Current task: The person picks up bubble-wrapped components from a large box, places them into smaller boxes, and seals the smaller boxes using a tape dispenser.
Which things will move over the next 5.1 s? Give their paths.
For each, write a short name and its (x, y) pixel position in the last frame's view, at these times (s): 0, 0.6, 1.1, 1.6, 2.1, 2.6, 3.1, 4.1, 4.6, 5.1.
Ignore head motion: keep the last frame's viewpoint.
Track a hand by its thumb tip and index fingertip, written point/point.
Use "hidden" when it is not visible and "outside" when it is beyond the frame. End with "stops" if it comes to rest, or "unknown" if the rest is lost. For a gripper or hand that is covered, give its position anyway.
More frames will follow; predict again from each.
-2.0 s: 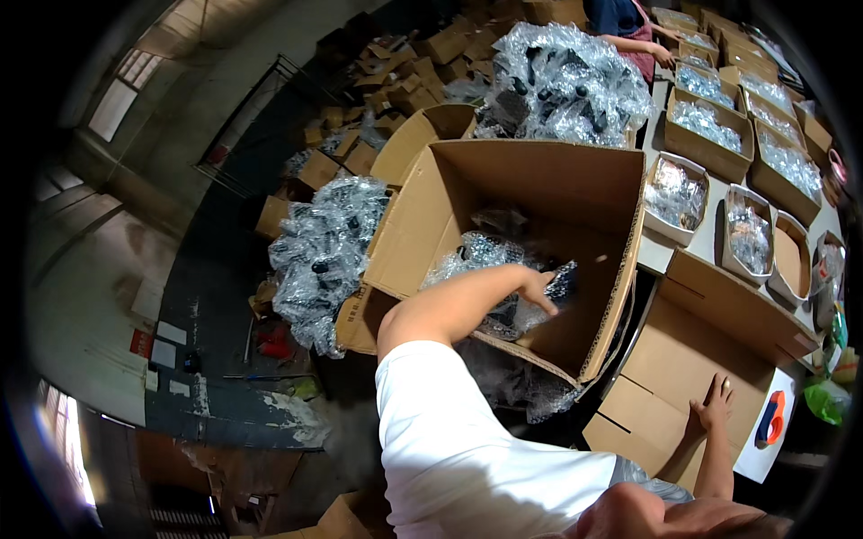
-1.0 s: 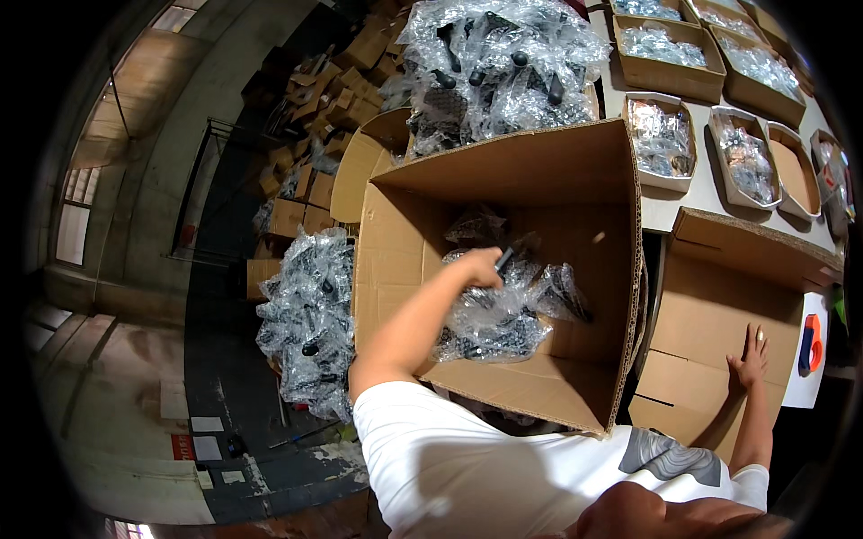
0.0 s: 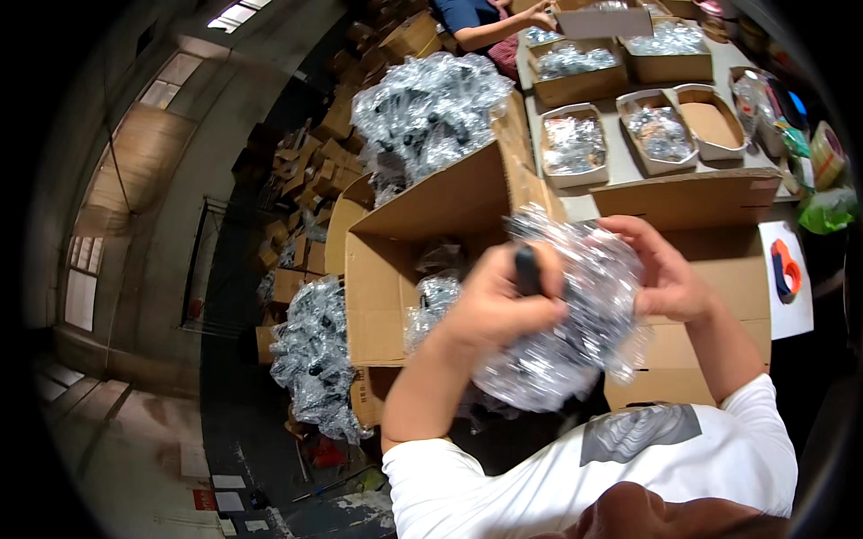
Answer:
bubble-wrapped black components: (560, 310) (691, 329) (679, 291) (674, 293) (673, 267) stops
bubble-wrapped black components: hidden hidden hidden hidden (476, 311) (455, 266) (690, 350) (686, 309) (684, 294) (680, 300)
left hand: (561, 315)/(548, 293) (679, 302)/(667, 303) (595, 299)/(600, 283) (540, 314)/(539, 312) (491, 297)/(488, 295) (435, 242)/(412, 221) (664, 355)/(675, 335) (693, 343)/(710, 325) (698, 332)/(706, 304) (690, 301)/(675, 271)
right hand: (633, 314)/(600, 221) (711, 315)/(709, 292) (675, 276)/(670, 257) (707, 317)/(707, 304) (687, 334)/(686, 322) (667, 326)/(666, 302) (701, 355)/(694, 346) (714, 207)/(711, 189) (723, 145)/(723, 146) (725, 134)/(719, 129)

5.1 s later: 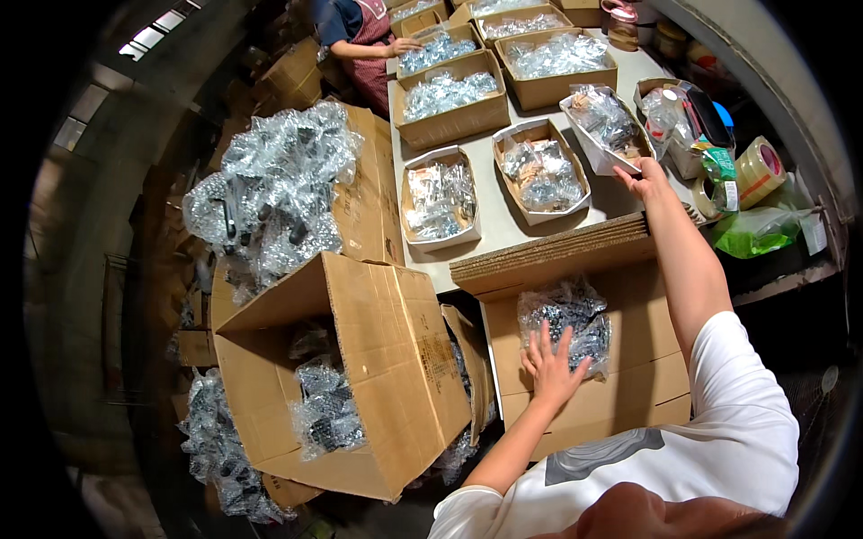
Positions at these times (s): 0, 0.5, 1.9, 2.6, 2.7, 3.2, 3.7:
orange and blue tape dispenser: (700, 299) (700, 299) (700, 299) (700, 299) (700, 299) (706, 293) (628, 350)
small folding cardboard box: (593, 357) (593, 357) (593, 357) (591, 336) (587, 314) (586, 316) (596, 318)
white cardboard tray: (607, 131) (680, 266) (682, 172) (620, 158) stops
small clear bags of hardware: (605, 123) (678, 258) (615, 319) (615, 319) hidden hidden hidden
left hand: (589, 359)/(569, 329) (563, 331)/(545, 309) (600, 441)/(618, 427) (605, 367)/(590, 323) (601, 335)/(581, 288) (588, 331)/(581, 305) (599, 298)/(611, 310)
right hand: (634, 160)/(627, 153) (727, 337)/(711, 305) (712, 237)/(706, 226) (611, 312)/(608, 256) (620, 333)/(619, 297) (690, 307)/(696, 299) (619, 377)/(640, 354)

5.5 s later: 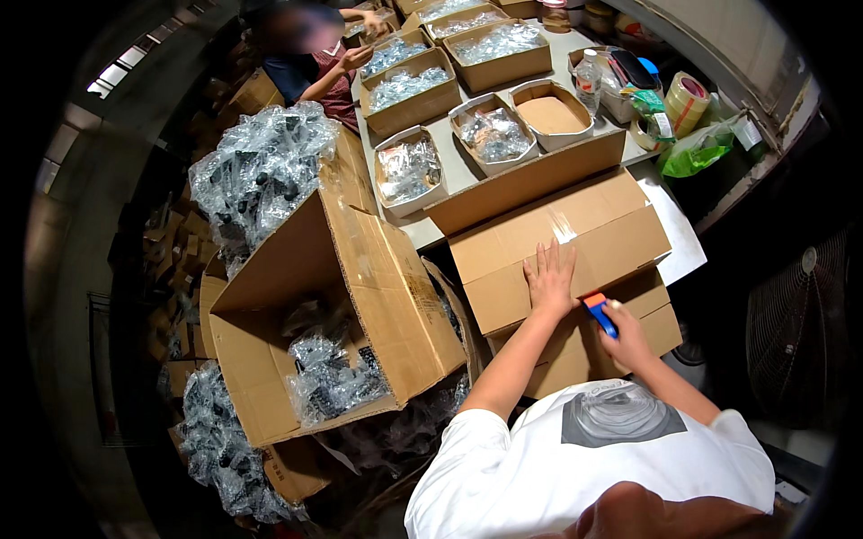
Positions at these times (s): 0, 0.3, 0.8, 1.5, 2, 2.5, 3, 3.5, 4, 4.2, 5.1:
orange and blue tape dispenser: (601, 314) (621, 293) (552, 253) (552, 253) (552, 253) (561, 251) (518, 297) (548, 284) (592, 260) (614, 250) (579, 271)
small folding cardboard box: (560, 251) (556, 253) (547, 258) (572, 278) (582, 279) (595, 263) (588, 264) (593, 263) (591, 276) (589, 281) (576, 290)
left hand: (577, 305)/(563, 246) (593, 295)/(578, 257) (552, 313)/(512, 325) (524, 326)/(498, 342) (532, 285)/(517, 297) (537, 284)/(526, 296) (488, 304)/(507, 297) (512, 298)/(513, 302) (527, 292)/(517, 296) (510, 262)/(495, 256) (584, 231)/(583, 239)
right hand: (606, 331)/(608, 307) (620, 293)/(620, 278) (505, 236)/(496, 221) (497, 263)/(478, 259) (474, 268)/(495, 260) (582, 269)/(586, 247) (564, 293)/(543, 275) (593, 277)/(556, 270) (618, 271)/(587, 264) (638, 266)/(609, 242) (620, 290)/(630, 279)

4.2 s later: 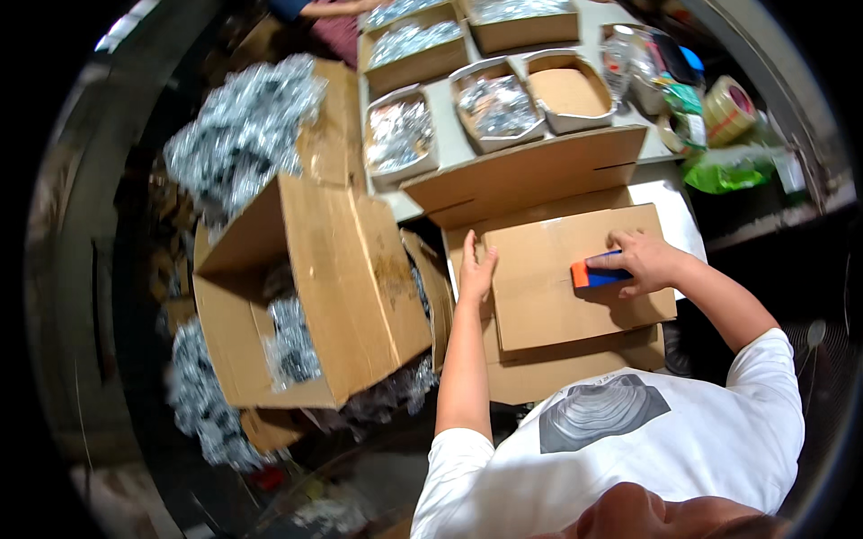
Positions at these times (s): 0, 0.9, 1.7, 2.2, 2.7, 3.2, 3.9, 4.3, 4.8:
orange and blue tape dispenser: (600, 271) (567, 268) (567, 268) (576, 292) (643, 250) (643, 212) (681, 251) stops
small folding cardboard box: (580, 276) (598, 289) (598, 280) (572, 326) (591, 315) (584, 310) (551, 311) (506, 434) outside
left hand: (491, 250)/(479, 240) (580, 228)/(579, 234) (586, 229)/(577, 220) (580, 262)/(586, 259) (597, 261)/(599, 257) (630, 304)/(604, 287) (490, 329)/(510, 314) (475, 434)/(461, 414) outside
right hand: (626, 288)/(599, 256) (606, 300)/(622, 287) (606, 273)/(623, 263) (583, 291)/(584, 272) (648, 249)/(656, 237) (647, 222)/(655, 223) (602, 252)/(588, 255) (543, 357)/(535, 360) outside/(440, 533)

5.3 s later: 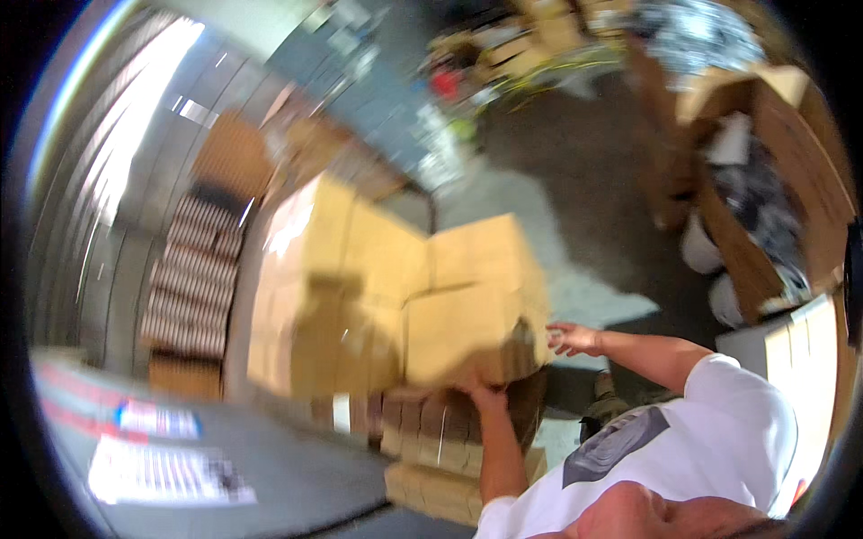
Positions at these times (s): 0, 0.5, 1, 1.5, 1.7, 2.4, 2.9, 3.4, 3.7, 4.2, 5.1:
small folding cardboard box: (469, 333) (548, 299) hidden hidden hidden hidden hidden hidden hidden hidden hidden
bubble-wrapped black handle part: hidden hidden hidden (797, 170) (811, 173) hidden (811, 405) (813, 391) (801, 424) (779, 438) (812, 411)
bubble-wrapped black components: hidden hidden hidden hidden hidden (794, 198) (802, 207) (801, 193) (832, 163) hidden (826, 375)
left hand: (473, 365)/(478, 361) (632, 323)/(632, 326) (829, 166)/(826, 159) (783, 179)/(788, 177) (811, 171)/(815, 171) (809, 201)/(798, 184) (792, 195)/(797, 200) (798, 198)/(795, 192) (825, 171)/(826, 160) unknown
right hand: (554, 337)/(556, 328) (753, 363)/(752, 366) (778, 428)/(775, 431) (773, 422)/(770, 426) (820, 401)/(818, 404) unknown

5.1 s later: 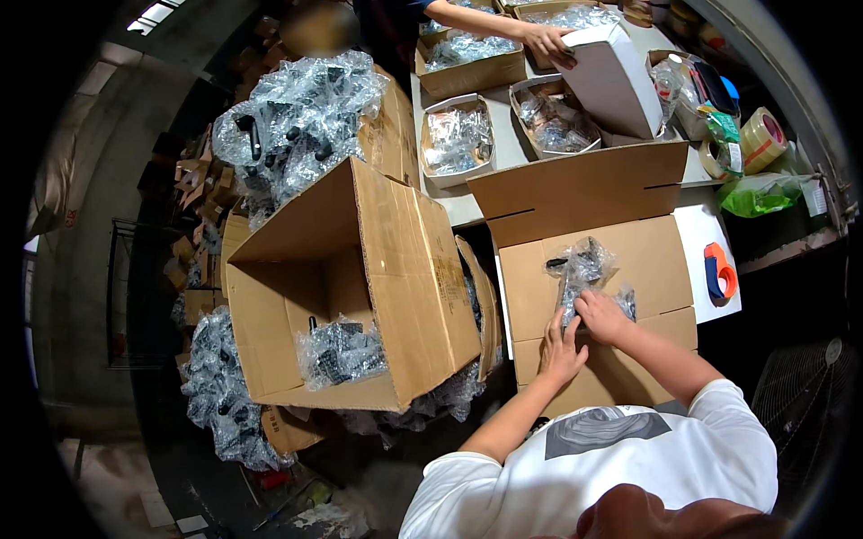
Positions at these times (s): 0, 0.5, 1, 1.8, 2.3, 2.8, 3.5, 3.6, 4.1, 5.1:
small folding cardboard box: (600, 313) (600, 313) (600, 313) (600, 313) (600, 313) (600, 313) (600, 313) (600, 313) (600, 313) (595, 276)
white cardboard tray: (554, 119) (554, 119) (547, 121) (537, 106) (552, 87) (683, 252) (636, 263) (661, 253) (703, 248) (540, 119)
bubble-wrapped black handle part: (620, 306) (592, 296) (593, 296) (593, 296) (593, 296) (593, 296) (593, 296) (593, 296) (593, 296) hidden
small clear bags of hardware: (557, 124) (557, 124) (557, 124) (539, 103) (560, 84) (677, 258) (606, 270) (627, 269) (627, 269) hidden
left hand: (584, 346)/(575, 314) (581, 310)/(553, 280) (586, 308)/(583, 308) (587, 314)/(587, 305) (592, 308)/(585, 308) (579, 289)/(563, 260) (578, 286)/(554, 257) (591, 317)/(581, 287) (610, 399)/(626, 386) (597, 280)/(591, 260)
right hand: (588, 316)/(583, 302) (597, 302)/(615, 270) (581, 123)/(585, 127) (566, 130)/(565, 131) (618, 143)/(605, 141) (688, 320)/(706, 290) (638, 326)/(667, 307) (657, 312)/(689, 298) (693, 304)/(725, 300) (599, 263)/(604, 209)

